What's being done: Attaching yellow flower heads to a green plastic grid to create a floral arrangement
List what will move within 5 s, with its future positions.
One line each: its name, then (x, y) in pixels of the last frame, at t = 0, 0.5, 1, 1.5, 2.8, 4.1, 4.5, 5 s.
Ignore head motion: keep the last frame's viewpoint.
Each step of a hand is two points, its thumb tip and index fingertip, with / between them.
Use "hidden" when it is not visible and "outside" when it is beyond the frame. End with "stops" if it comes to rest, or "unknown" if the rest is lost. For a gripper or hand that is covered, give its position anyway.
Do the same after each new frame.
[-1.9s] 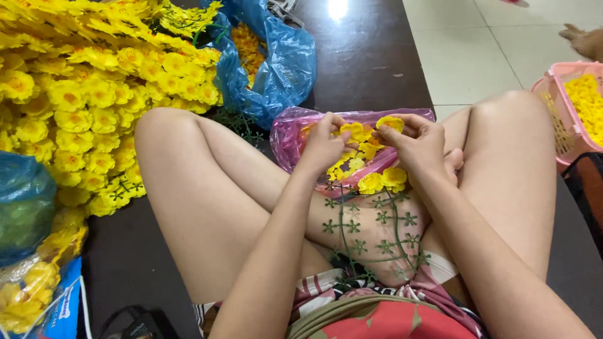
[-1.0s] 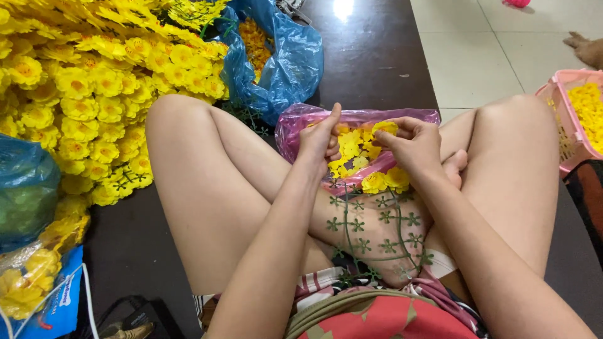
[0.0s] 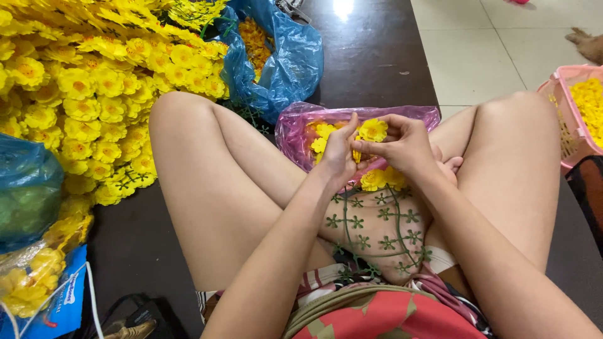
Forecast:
yellow flower head: (373, 130) (379, 129) (393, 117) (398, 116) (401, 119) (403, 120) (392, 122) (369, 128)
yellow petal layer: hidden hidden hidden hidden (342, 132) (375, 123) (356, 130) (366, 126)
left hand: (359, 100)/(379, 125) (373, 131)/(372, 131) (367, 116)/(366, 117) (352, 102)/(363, 113) (344, 123)/(339, 124) (365, 105)/(363, 110) (352, 118)/(352, 120) (365, 117)/(364, 119)
right hand: (354, 146)/(366, 123) (359, 148)/(371, 122) (370, 134)/(384, 116) (374, 127)/(386, 110) (380, 132)/(389, 116) (376, 134)/(387, 116) (382, 121)/(384, 115) (365, 144)/(372, 130)

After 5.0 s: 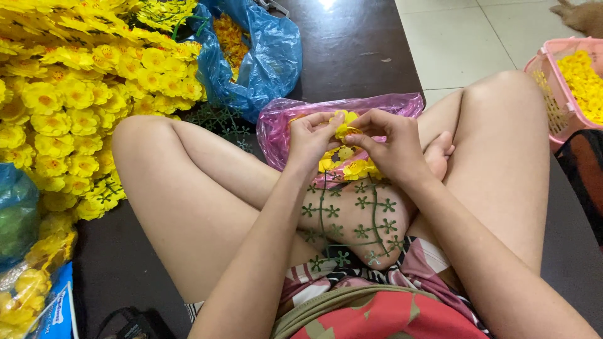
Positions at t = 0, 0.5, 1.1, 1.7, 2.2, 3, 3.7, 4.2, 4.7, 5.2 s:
green plastic grid with yellow flowers: (349, 218) (349, 218) (349, 218) (349, 218) (349, 218) (349, 218) (354, 194) (351, 182) stops
yellow flower head: (347, 122) (350, 125) (350, 125) (352, 124) (355, 123) (374, 115) (379, 106) (360, 119) (353, 130) (352, 131)
left hand: (342, 111)/(342, 113) (348, 114)/(351, 112) (343, 129)/(346, 120) (351, 129)/(350, 121) (344, 123)/(347, 109) (372, 140)/(366, 132) (358, 142)/(352, 137) (345, 123)/(338, 125) (341, 133)/(340, 124) (343, 131)/(337, 124)
right hand: (343, 139)/(348, 125) (344, 136)/(349, 127) (348, 137)/(352, 133) (352, 138)/(360, 136) (346, 133)/(362, 107) (362, 117)/(373, 102) (374, 104)/(379, 99) (354, 124)/(358, 113) (353, 133)/(358, 125) (354, 133)/(357, 128)

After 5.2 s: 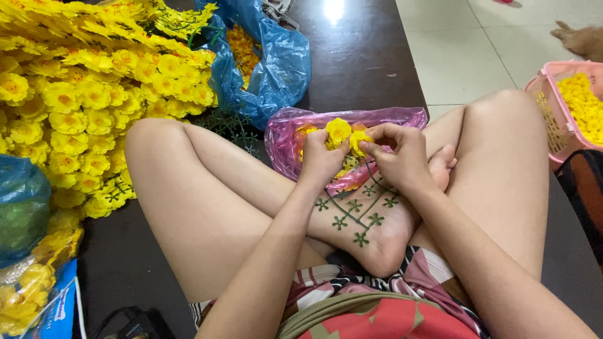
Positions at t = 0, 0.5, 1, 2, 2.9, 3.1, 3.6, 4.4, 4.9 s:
green plastic grid with yellow flowers: (355, 190) (356, 191) (355, 191) (354, 241) stops
yellow flower head: (359, 141) (359, 143) (363, 145) (400, 217) (403, 210) stops
yellow flower head: hidden hidden hidden hidden hidden (339, 120) (347, 126) (355, 124) (355, 122)
left hand: (351, 141)/(345, 134) (349, 146)/(348, 135) (353, 149)/(353, 140) (398, 203)/(391, 180) (345, 132)/(343, 129) (336, 120)/(333, 115) (342, 120)/(342, 118) (348, 118)/(355, 118) (349, 119)/(356, 118)
right hand: (362, 144)/(365, 138) (362, 145)/(366, 142) (364, 147)/(367, 144) (384, 127)/(386, 120) (366, 145)/(372, 140) (365, 131)/(369, 128) (353, 132)/(357, 125) stops

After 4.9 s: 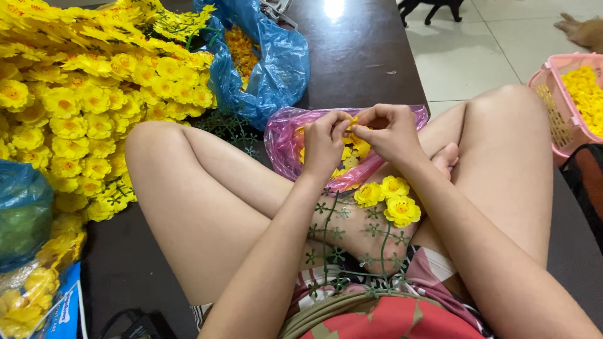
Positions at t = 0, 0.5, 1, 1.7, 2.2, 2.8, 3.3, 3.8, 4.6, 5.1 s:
yellow flower head: (352, 122) (356, 124) (365, 119) (362, 124) (358, 126) (353, 123) (345, 122) (346, 125) (358, 122) (367, 121)
left hand: (346, 119)/(353, 118) (347, 129)/(350, 114) (320, 148)/(320, 140) (324, 151)/(321, 143) (329, 162)/(323, 148) (328, 124)/(325, 118) (342, 119)/(342, 111) (343, 123)/(349, 113) (325, 123)/(324, 119) (322, 175)/(321, 158)
right hand: (353, 129)/(357, 125) (347, 130)/(357, 114) (357, 119)/(358, 112) (355, 124)/(354, 116) (350, 128)/(350, 120) (347, 130)/(349, 115) (344, 135)/(346, 125) (345, 132)/(348, 125) (349, 126)/(353, 117) (357, 120)/(361, 113)

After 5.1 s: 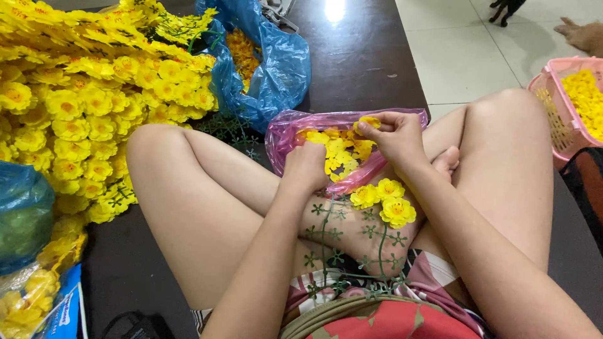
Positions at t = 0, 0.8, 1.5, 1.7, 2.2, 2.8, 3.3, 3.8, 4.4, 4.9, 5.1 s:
yellow flower head: (367, 124) (373, 123) (362, 119) (361, 121) (357, 126) (360, 125) (378, 116) (376, 121) (375, 122) (372, 129) (364, 128)
yellow petal layer: hidden hidden (336, 129) (337, 126) (341, 134) (348, 132) (354, 133) (351, 131) (350, 131) (331, 128) (331, 129)
left hand: (322, 177)/(321, 161) (324, 172)/(321, 156) (346, 131)/(337, 123) (346, 131)/(336, 123) (363, 145)/(348, 123) (360, 147)/(347, 125) (342, 143)/(338, 125) (356, 138)/(342, 124) (350, 134)/(340, 124) (332, 128)/(324, 126) (331, 127)/(326, 125)
right hand: (357, 123)/(362, 116) (361, 122)/(362, 113) (353, 120)/(354, 114) (352, 124)/(355, 115) (349, 124)/(351, 118) (346, 137)/(353, 120) (358, 132)/(374, 112) (357, 129)/(368, 116) (357, 126)/(366, 117) (352, 139)/(366, 124) (350, 127)/(357, 120)

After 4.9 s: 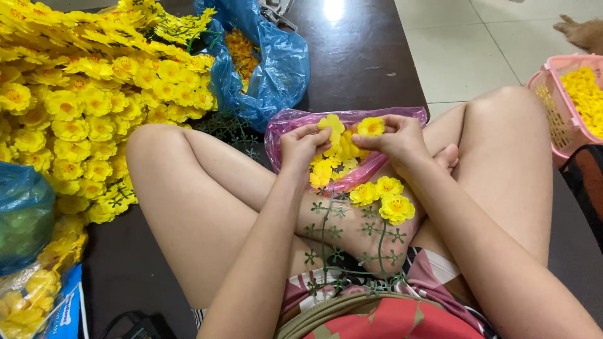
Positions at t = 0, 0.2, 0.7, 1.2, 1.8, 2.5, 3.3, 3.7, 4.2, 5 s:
green plastic grid with yellow flowers: (354, 239) (354, 239) (354, 239) (354, 239) (354, 239) (356, 234) (364, 172) (367, 178) stops
yellow flower head: (397, 209) (397, 209) (397, 209) (397, 209) (397, 209) (399, 200) (355, 113) (364, 118) stops
yellow flower head: (371, 127) (364, 126) (346, 130) (348, 128) (352, 129) (366, 121) (358, 136) (358, 142) stops
yellow petal layer: (331, 127) (331, 128) (339, 125) (345, 126) hidden hidden hidden hidden hidden hidden
left hand: (331, 127)/(324, 124) (330, 126)/(326, 124) (337, 119)/(334, 115) (343, 123)/(341, 117) (337, 122)/(339, 115) (380, 208)/(375, 191) (345, 138)/(341, 130) (351, 145)/(349, 129) stops
right hand: (351, 138)/(365, 123) (350, 125)/(356, 119) (339, 142)/(348, 124) (343, 142)/(352, 127) (338, 140)/(350, 111) (354, 127)/(365, 117) (350, 140)/(356, 134) (359, 143)/(367, 139) stops

